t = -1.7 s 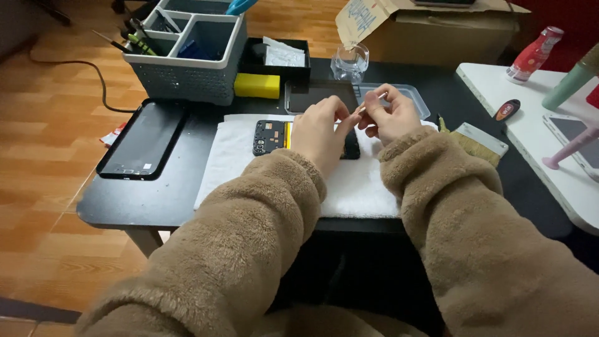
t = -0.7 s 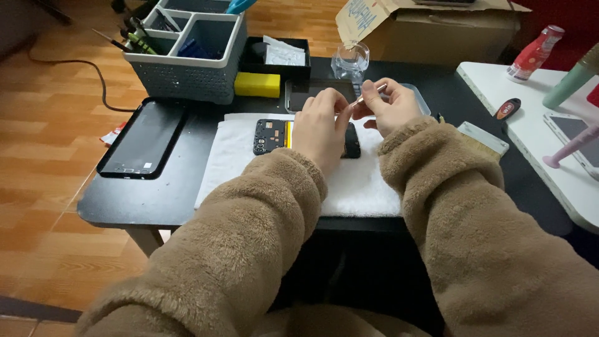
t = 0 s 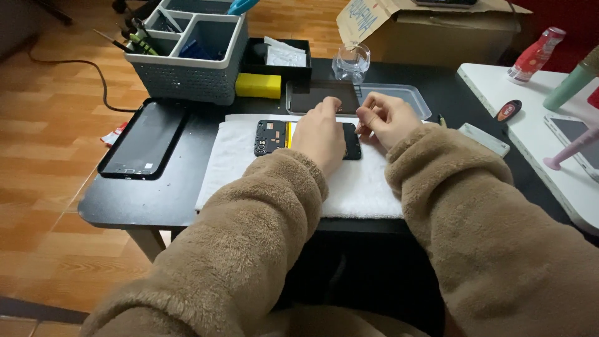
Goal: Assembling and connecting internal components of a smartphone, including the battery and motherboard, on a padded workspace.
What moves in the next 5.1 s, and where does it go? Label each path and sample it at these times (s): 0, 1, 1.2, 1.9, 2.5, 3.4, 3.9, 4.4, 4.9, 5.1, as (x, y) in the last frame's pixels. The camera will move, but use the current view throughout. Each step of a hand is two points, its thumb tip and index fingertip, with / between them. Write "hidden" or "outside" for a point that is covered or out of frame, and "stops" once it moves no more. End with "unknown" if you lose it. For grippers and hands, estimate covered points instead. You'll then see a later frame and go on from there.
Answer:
left hand: (336, 124)/(338, 105) (347, 129)/(347, 122) (349, 130)/(346, 123) (348, 130)/(349, 128) (352, 131)/(349, 124) (353, 134)/(349, 129) (345, 133)/(351, 129) (340, 132)/(348, 124) (342, 134)/(346, 120) (343, 130)/(347, 119)
right hand: (356, 108)/(360, 120) (346, 114)/(356, 126) (347, 114)/(364, 129) (348, 120)/(359, 128) (356, 121)/(360, 127) (343, 123)/(370, 134) (357, 130)/(357, 123) (348, 126)/(359, 127) (361, 136)/(361, 130) (356, 133)/(358, 125)

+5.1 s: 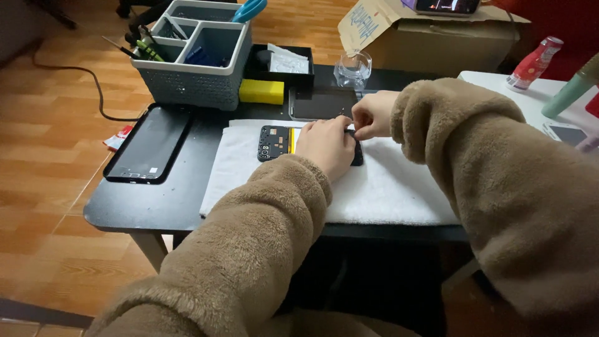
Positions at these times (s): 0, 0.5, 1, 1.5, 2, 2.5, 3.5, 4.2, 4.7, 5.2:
right hand: (359, 139)/(361, 132) (358, 133)/(355, 113) (362, 128)/(351, 112) (359, 130)/(356, 110) (354, 124)/(352, 109) (355, 121)/(354, 116) (363, 133)/(360, 121) (360, 138)/(354, 122) (360, 141)/(353, 120) (359, 140)/(355, 115)

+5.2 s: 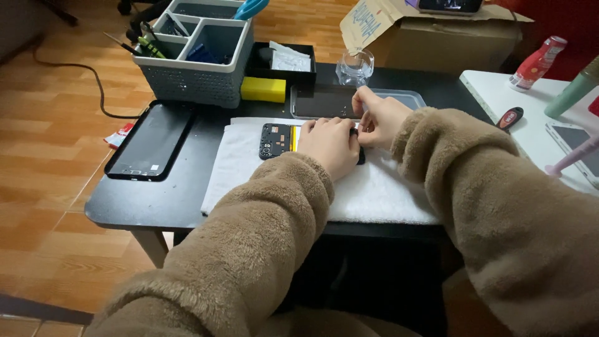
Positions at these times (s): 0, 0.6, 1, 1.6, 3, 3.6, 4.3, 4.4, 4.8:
small metal precision screwdriver: (363, 114) (362, 116) (364, 113) (377, 115) (376, 115) (374, 109) (374, 104) (375, 104) (385, 111)
left hand: (355, 136)/(353, 128) (355, 138)/(354, 128) (355, 139)/(354, 129) (356, 134)/(357, 135) (354, 128)/(353, 132) (353, 122)/(352, 126) (355, 124)/(352, 114) (356, 124)/(351, 115) (351, 125)/(351, 113)
right hand: (360, 139)/(357, 114) (359, 137)/(354, 113) (362, 139)/(356, 115) (360, 131)/(370, 102) (365, 105)/(370, 122) (367, 101)/(369, 111) (361, 103)/(361, 110) (363, 103)/(363, 110) (379, 108)/(377, 113)

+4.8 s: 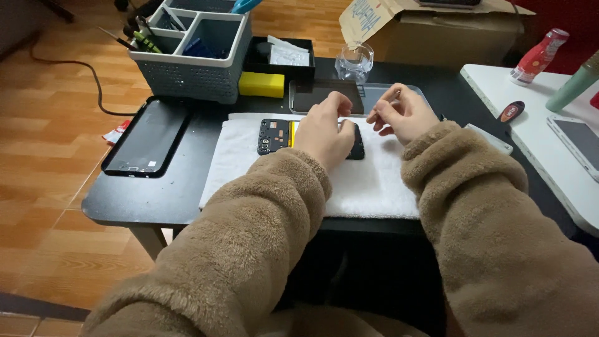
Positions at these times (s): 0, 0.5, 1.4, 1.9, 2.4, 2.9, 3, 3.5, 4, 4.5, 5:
small metal precision screwdriver: (385, 105) (380, 123) (376, 133) (375, 132) (373, 132) (373, 133) (372, 132) stops
left hand: (350, 120)/(350, 107) (345, 137)/(357, 118) (347, 133)/(349, 120) (347, 133)/(346, 119) (333, 125)/(339, 109) (338, 128)/(341, 110) (338, 129)/(341, 111) (347, 133)/(344, 115) stops
right hand: (378, 103)/(376, 107) (371, 119)/(371, 123) (367, 132)/(366, 133) (368, 131)/(365, 134) (364, 131)/(361, 136) (366, 134)/(363, 138) (365, 133)/(362, 136) (360, 133)/(360, 136) stops

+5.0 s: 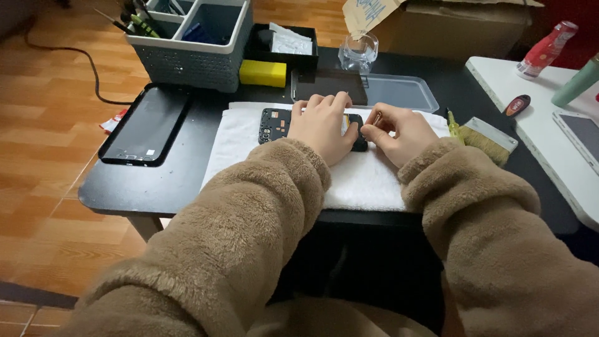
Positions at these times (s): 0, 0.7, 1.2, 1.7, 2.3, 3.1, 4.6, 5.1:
small metal precision screwdriver: (373, 124) (372, 126) (371, 122) (370, 124) (371, 123) hidden hidden (370, 136)
left hand: (354, 127)/(348, 111) (353, 125)/(348, 112) (352, 127)/(347, 112) (353, 127)/(347, 113) (353, 126)/(347, 113) (355, 125)/(348, 113) (352, 127)/(347, 115) (337, 118)/(347, 108)
right hand: (363, 126)/(368, 129) (368, 133)/(366, 136) (361, 134)/(368, 133) (364, 134)/(365, 134) (364, 123)/(378, 131) (354, 124)/(381, 136) (361, 125)/(371, 127) (356, 115)/(388, 146)

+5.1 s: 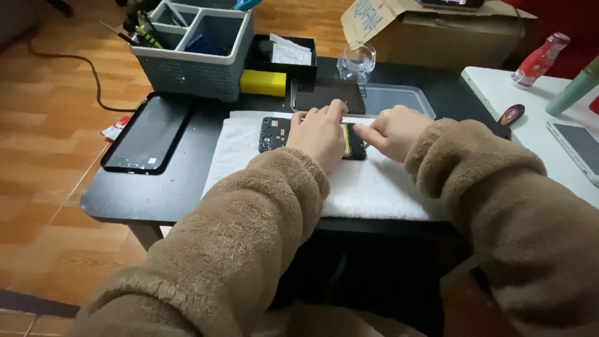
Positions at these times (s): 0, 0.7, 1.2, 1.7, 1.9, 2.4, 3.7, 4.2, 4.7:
small metal precision screwdriver: (368, 144) (370, 144) (372, 144) (415, 116) (455, 107) (435, 116) (367, 91) (350, 103) (349, 104)
opened smartphone with exposed battery: (313, 139) (313, 139) (315, 138) (327, 138) (353, 141) (360, 141) stops
left hand: (336, 126)/(345, 116) (333, 127)/(343, 117) (358, 150)/(344, 112) (343, 160)/(344, 101) (374, 164)/(374, 107) (339, 98)/(339, 95) (340, 114)/(339, 107) (338, 109)/(334, 92) (336, 108)/(337, 97)
right hand: (354, 123)/(385, 154) (359, 133)/(374, 141) (368, 131)/(380, 147) (418, 105)/(406, 122) (473, 101)/(453, 117) (449, 103)/(432, 120) (358, 78)/(364, 92) (346, 90)/(350, 98) (345, 85)/(342, 103)

